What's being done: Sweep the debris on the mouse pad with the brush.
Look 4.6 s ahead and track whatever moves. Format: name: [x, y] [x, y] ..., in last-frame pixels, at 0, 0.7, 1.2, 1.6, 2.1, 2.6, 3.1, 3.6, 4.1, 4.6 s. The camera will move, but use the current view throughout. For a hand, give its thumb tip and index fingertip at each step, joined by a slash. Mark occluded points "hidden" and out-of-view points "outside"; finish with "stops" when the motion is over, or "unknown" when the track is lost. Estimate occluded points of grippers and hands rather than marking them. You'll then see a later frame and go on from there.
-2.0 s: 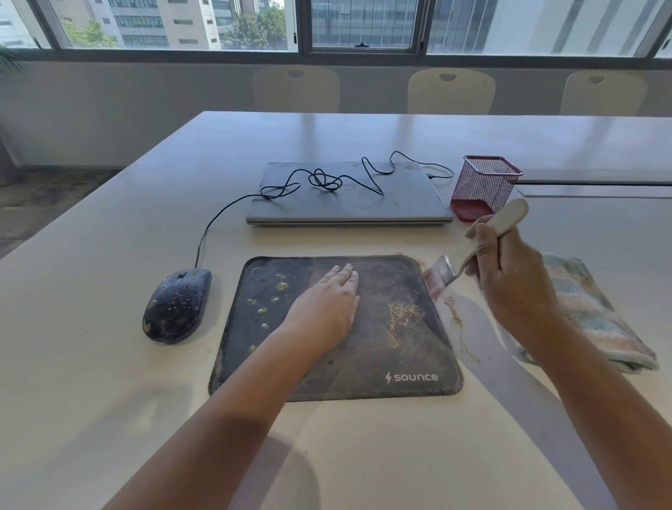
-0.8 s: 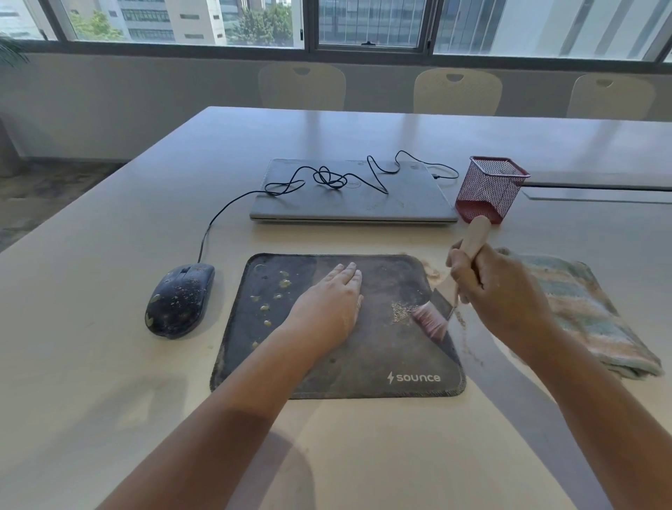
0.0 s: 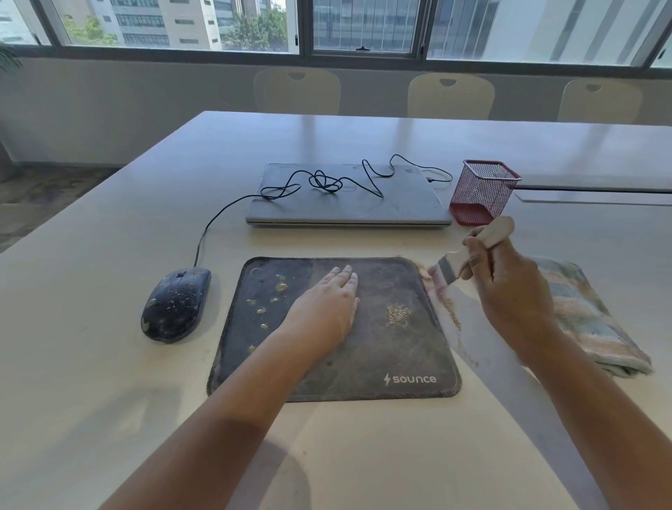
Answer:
wooden-handled paint brush: [470, 252] [412, 274] [420, 272] [431, 259] [453, 256] [434, 268] [458, 258] [458, 253] [447, 265] [408, 299]
right hand: [471, 240]/[464, 246] [410, 282]/[399, 276] [420, 284]/[413, 278] [430, 274]/[421, 265] [449, 263]/[440, 253] [438, 267]/[429, 260] [460, 244]/[450, 250] [453, 243]/[443, 249] [454, 250]/[439, 256] [419, 272]/[407, 289]

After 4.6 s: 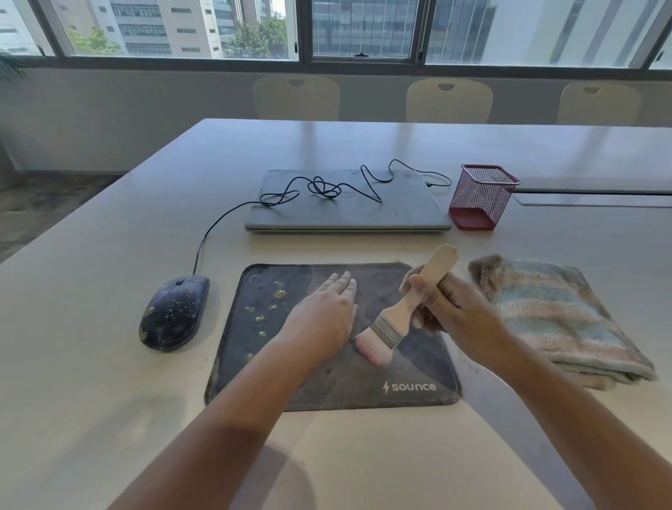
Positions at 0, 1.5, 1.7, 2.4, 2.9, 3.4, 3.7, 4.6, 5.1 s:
wooden-handled paint brush: [406, 306] [420, 281] [450, 258] [447, 280] [441, 301] [454, 310] [465, 296] [406, 326] [453, 267]
right hand: [417, 279]/[405, 296] [426, 271]/[412, 275] [450, 259]/[439, 251] [448, 255]/[432, 277] [445, 255]/[434, 294] [437, 275]/[440, 311] [450, 265]/[456, 297] [407, 317]/[406, 312] [444, 261]/[442, 260]

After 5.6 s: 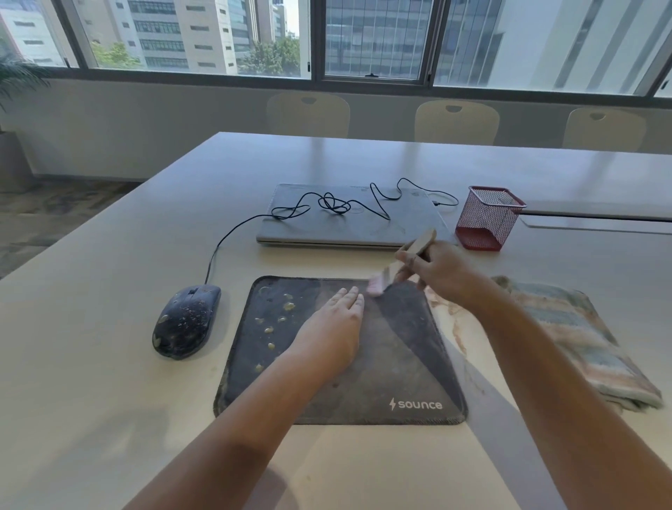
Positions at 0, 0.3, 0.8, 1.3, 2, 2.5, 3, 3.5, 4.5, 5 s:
wooden-handled paint brush: [402, 263] [415, 250] [422, 255] [429, 262] [437, 259] [439, 280] [443, 272] [442, 272] [402, 271] [429, 278]
right hand: [403, 250]/[402, 257] [416, 245]/[407, 251] [409, 253]/[415, 263] [423, 254]/[433, 269] [424, 255]/[436, 272] [427, 275]/[436, 288] [428, 262]/[438, 276] [435, 263]/[441, 275] [393, 259]/[399, 270] [425, 266]/[424, 273]

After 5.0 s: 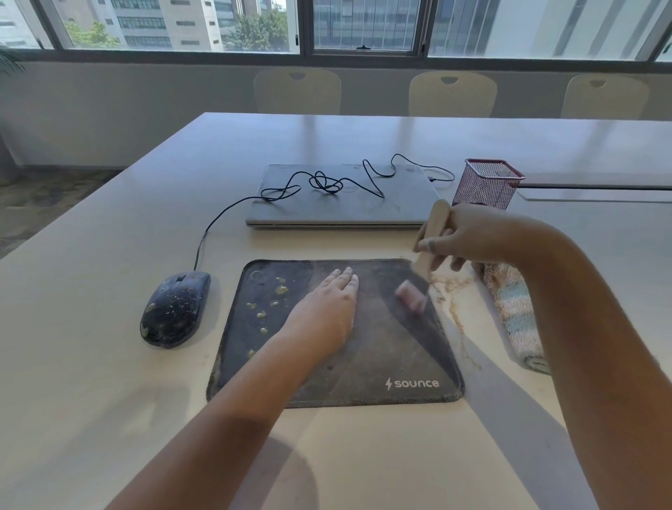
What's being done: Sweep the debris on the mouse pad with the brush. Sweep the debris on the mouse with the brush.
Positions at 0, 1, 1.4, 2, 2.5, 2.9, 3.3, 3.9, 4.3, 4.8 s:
wooden-handled paint brush: [425, 256] [444, 294] [440, 276] [443, 326] [464, 266] [435, 267] [408, 244] [398, 196] [303, 207] [241, 216]
left hand: [350, 296]/[355, 261] [347, 293]/[354, 262] [348, 293]/[355, 262] [345, 293]/[355, 262] [347, 292]/[355, 262] [348, 293]/[356, 261] [347, 293]/[355, 260] [342, 277]/[337, 247] [189, 277]/[188, 228] [152, 346]/[160, 249]
right hand: [420, 244]/[420, 251] [433, 284]/[429, 291] [427, 268]/[428, 274] [448, 311]/[435, 321] [460, 267]/[454, 269] [434, 256]/[431, 258] [404, 237]/[400, 241] [400, 179]/[394, 181] [300, 187]/[302, 193] [233, 181]/[236, 198]

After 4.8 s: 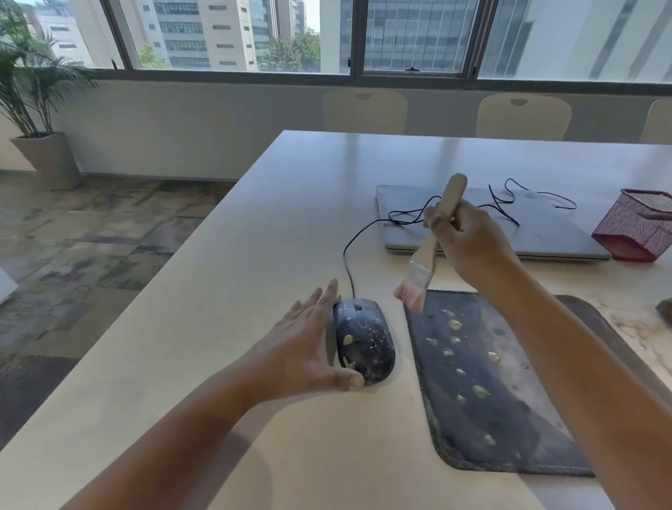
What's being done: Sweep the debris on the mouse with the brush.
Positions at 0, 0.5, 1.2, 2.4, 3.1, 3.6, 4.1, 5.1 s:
wooden-handled paint brush: [432, 244] [419, 251] [410, 263] [418, 256] [419, 250] [407, 264] [403, 276] [415, 276]
left hand: [368, 384]/[337, 274] [369, 403]/[338, 275] [375, 393]/[339, 278] [375, 386]/[340, 279] stops
right hand: [429, 208]/[427, 226] [423, 218]/[425, 242] [408, 238]/[415, 252] [413, 236]/[422, 246] [413, 231]/[423, 240] [398, 247]/[411, 254] [390, 259]/[405, 269] [404, 265]/[416, 271]

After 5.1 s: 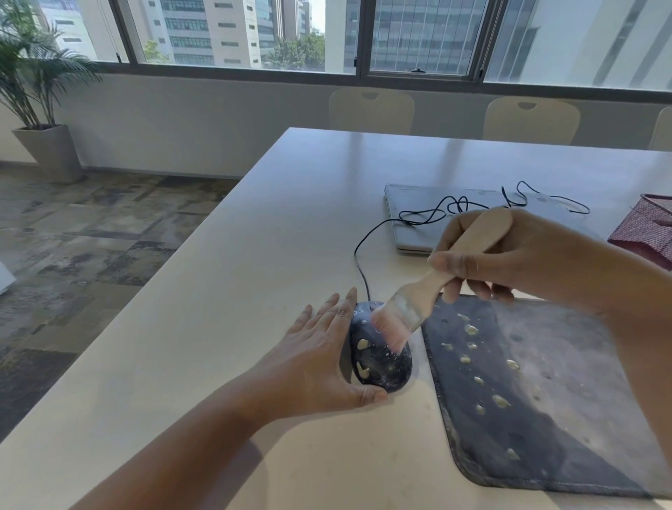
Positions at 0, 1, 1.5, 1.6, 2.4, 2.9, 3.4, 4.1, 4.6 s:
wooden-handled paint brush: [439, 279] [446, 327] [447, 294] [453, 273] [455, 265] [436, 251] [452, 274] [452, 341] [446, 314]
right hand: [428, 266]/[440, 273] [452, 334]/[437, 327] [456, 286]/[444, 287] [456, 268]/[446, 269] [448, 244]/[454, 249] [436, 236]/[439, 244] [444, 257]/[458, 261] [448, 327]/[441, 323] [446, 307]/[439, 305]

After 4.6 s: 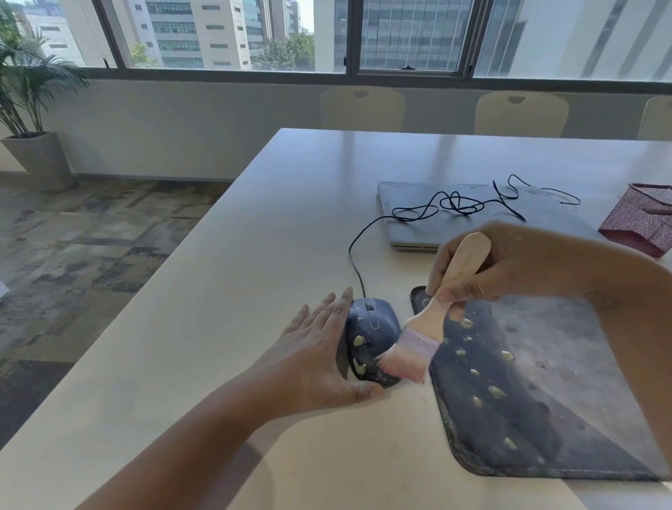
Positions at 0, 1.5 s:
wooden-handled paint brush: [439, 308] [428, 255]
right hand: [439, 301]/[432, 299] [430, 242]/[423, 247]

